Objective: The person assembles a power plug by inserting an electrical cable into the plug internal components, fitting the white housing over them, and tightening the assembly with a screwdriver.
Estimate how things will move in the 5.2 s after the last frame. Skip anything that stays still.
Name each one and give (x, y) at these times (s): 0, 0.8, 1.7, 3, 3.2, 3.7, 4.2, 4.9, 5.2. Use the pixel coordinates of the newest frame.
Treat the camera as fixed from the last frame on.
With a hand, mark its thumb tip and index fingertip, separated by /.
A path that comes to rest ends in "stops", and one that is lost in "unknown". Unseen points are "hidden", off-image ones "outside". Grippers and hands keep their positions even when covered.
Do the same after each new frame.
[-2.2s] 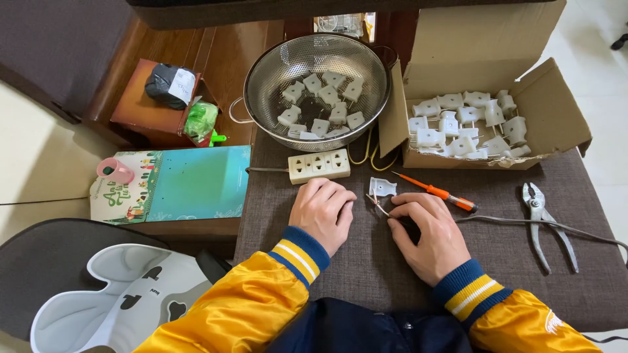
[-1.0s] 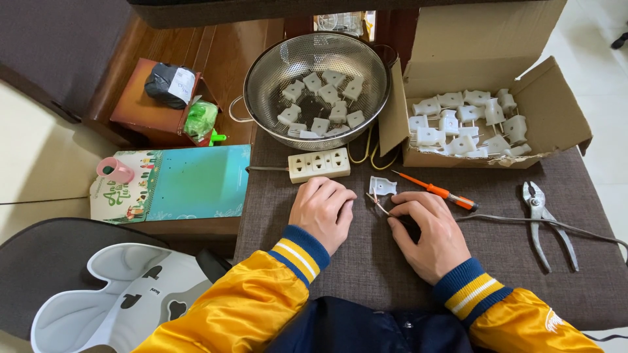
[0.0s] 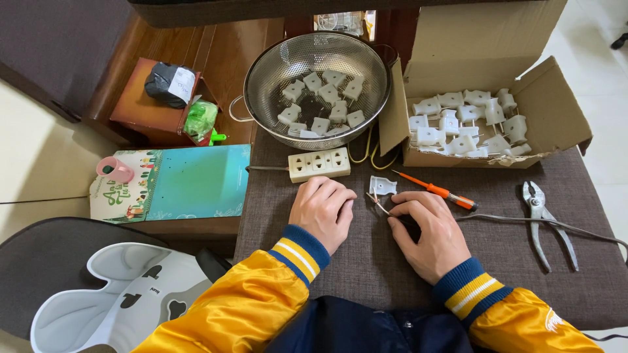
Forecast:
white plug housing half: (383, 186) (383, 186) (383, 186) (384, 214) (381, 213) (383, 214) (385, 203) (378, 205) (377, 202)
left hand: (350, 199)/(352, 199) (321, 190)/(330, 184) (311, 201)/(308, 188) (380, 215)/(379, 193) (380, 217)/(379, 199) (380, 210)/(377, 204) (379, 203)/(371, 197) stops
right hand: (391, 220)/(392, 216) (391, 222)/(393, 215) (407, 208)/(405, 208) (397, 218)/(395, 220) (393, 219)/(392, 221) (386, 225)/(390, 210) (383, 218)/(386, 193) (384, 217)/(387, 197) (385, 218)/(390, 211)

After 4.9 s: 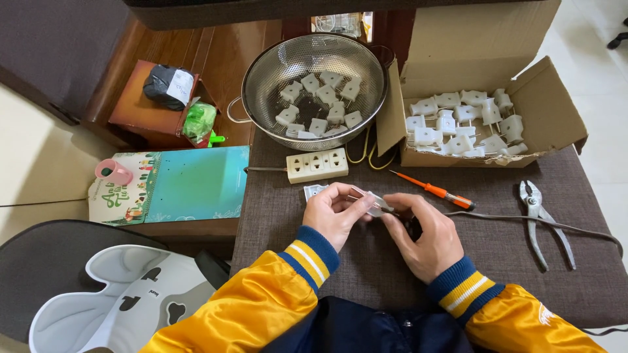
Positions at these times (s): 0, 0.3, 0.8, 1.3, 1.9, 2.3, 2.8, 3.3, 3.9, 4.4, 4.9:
white plug housing half: (378, 205) (377, 203) (376, 202) (378, 202) (380, 203) (381, 206) (382, 210) (383, 211) (382, 219) stops
left hand: (376, 199)/(365, 196) (377, 202)/(366, 196) (377, 202)/(367, 197) (377, 200)/(371, 191) (374, 202)/(371, 184) (376, 198)/(374, 195) (379, 203)/(373, 196) (382, 208)/(376, 199) (385, 210)/(377, 205) (392, 215)/(381, 214) (383, 212)/(382, 204)
right hand: (384, 217)/(387, 197) (385, 219)/(390, 211) (386, 217)/(388, 211) (388, 213)/(388, 208) (388, 212)/(391, 204) (390, 213)/(389, 210) (388, 215)/(386, 208) (390, 212)/(388, 207) (388, 217)/(383, 213) (390, 215)/(383, 208) (391, 214)/(385, 206)

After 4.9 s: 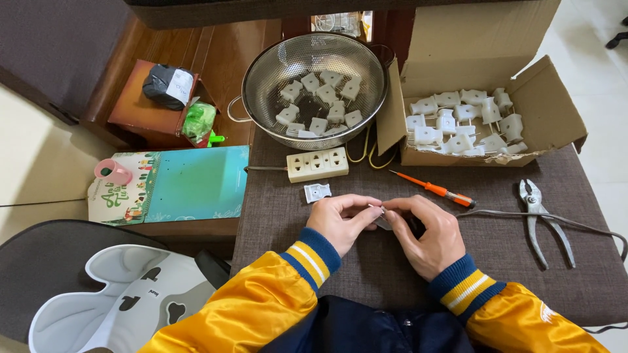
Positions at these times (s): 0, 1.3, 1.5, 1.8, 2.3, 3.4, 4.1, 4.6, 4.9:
left hand: (381, 211)/(381, 203) (380, 210)/(383, 208) (380, 209)/(381, 207) (384, 209)/(386, 204) (387, 213)/(381, 203) (383, 208)/(373, 204) (380, 197)/(382, 195) (377, 205)/(379, 203) (381, 206)/(383, 207)
right hand: (389, 212)/(383, 205) (385, 218)/(384, 206) (386, 216)/(384, 206) (389, 214)/(384, 207) (393, 197)/(387, 195) (387, 196)/(383, 195) (389, 200)/(386, 194) (384, 207)/(384, 196) (387, 208)/(384, 197)

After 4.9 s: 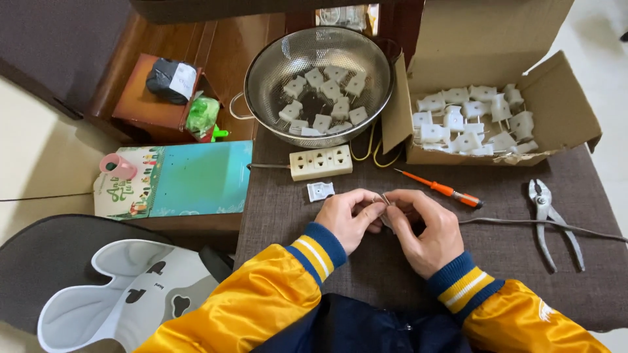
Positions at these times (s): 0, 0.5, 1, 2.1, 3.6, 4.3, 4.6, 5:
white plug housing half: (386, 218) (387, 216) (390, 212) (390, 213) (386, 215) (373, 210) (373, 203) (366, 206)
left hand: (384, 205)/(386, 207) (385, 204)/(384, 204) (386, 209)/(385, 197) (384, 209)/(380, 204) (381, 210)/(383, 202) (377, 198)/(374, 206) (370, 192)/(366, 202) (367, 198)/(364, 203)
right hand: (390, 209)/(387, 197) (393, 204)/(391, 210) (398, 200)/(394, 205) (395, 201)/(392, 205) (389, 204)/(387, 210) (379, 203)/(374, 205) (378, 206)/(376, 202) (378, 211)/(375, 208)

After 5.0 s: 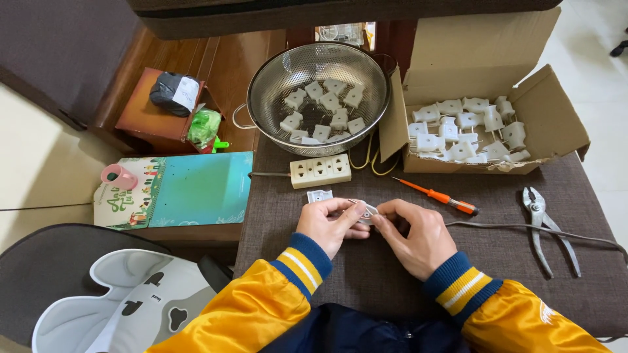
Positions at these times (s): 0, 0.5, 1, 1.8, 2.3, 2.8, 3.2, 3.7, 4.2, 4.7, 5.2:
grey cable with metal prongs: (496, 226) (494, 224) (484, 240) (480, 236) (497, 229) (488, 229) (487, 227) (486, 227) (484, 222) (481, 221) (489, 237)
white plug housing half: (366, 213) (367, 212) (340, 237) (340, 235) (364, 222) (359, 213) (359, 215) (356, 215) (353, 209) (354, 214) (360, 235)
white plug housing half: (320, 196) (320, 196) (320, 196) (355, 192) (409, 196) (377, 197) (362, 209) (357, 209) (354, 204) (355, 209) (361, 231)
left hand: (367, 205)/(364, 210) (366, 206)/(365, 205) (334, 232)/(335, 229) (333, 230)/(333, 228) (358, 215)/(357, 215) (356, 206)/(356, 210) (351, 201)/(355, 208) (344, 196)/(354, 205) (352, 211)/(350, 200) (353, 212)/(351, 205) (359, 233)/(356, 220)
right hand: (378, 218)/(374, 215) (381, 217)/(374, 210) (358, 211)/(350, 197) (373, 191)/(370, 184) (409, 212)/(409, 188) (379, 212)/(378, 190) (365, 222)/(361, 206) (361, 221)/(355, 207) (369, 216)/(366, 203) (374, 205)/(368, 203) (353, 219)/(340, 214)

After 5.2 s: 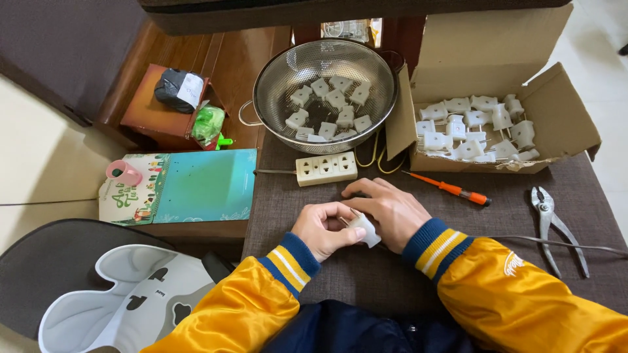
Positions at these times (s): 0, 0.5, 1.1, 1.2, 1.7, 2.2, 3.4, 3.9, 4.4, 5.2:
white plug housing half: (364, 232) (363, 228) (361, 225) (361, 225) (359, 219) (360, 217) stops
white plug housing half: (366, 228) (365, 224) (364, 221) (364, 221) (362, 216) (363, 213) stops
left hand: (363, 230)/(361, 218) (362, 227)/(359, 216) (363, 227)/(360, 217) (363, 226)/(360, 215) (360, 218)/(357, 209) (365, 217)/(361, 210) (364, 212)/(362, 204) stops
right hand: (358, 217)/(344, 212) (366, 203)/(364, 202) (371, 206)/(369, 203) (374, 207)/(372, 201) (391, 207)/(391, 203) (392, 205)/(394, 202) (399, 205)/(396, 200) (400, 203)/(393, 197) (401, 202)/(396, 198) (403, 206)/(399, 202)

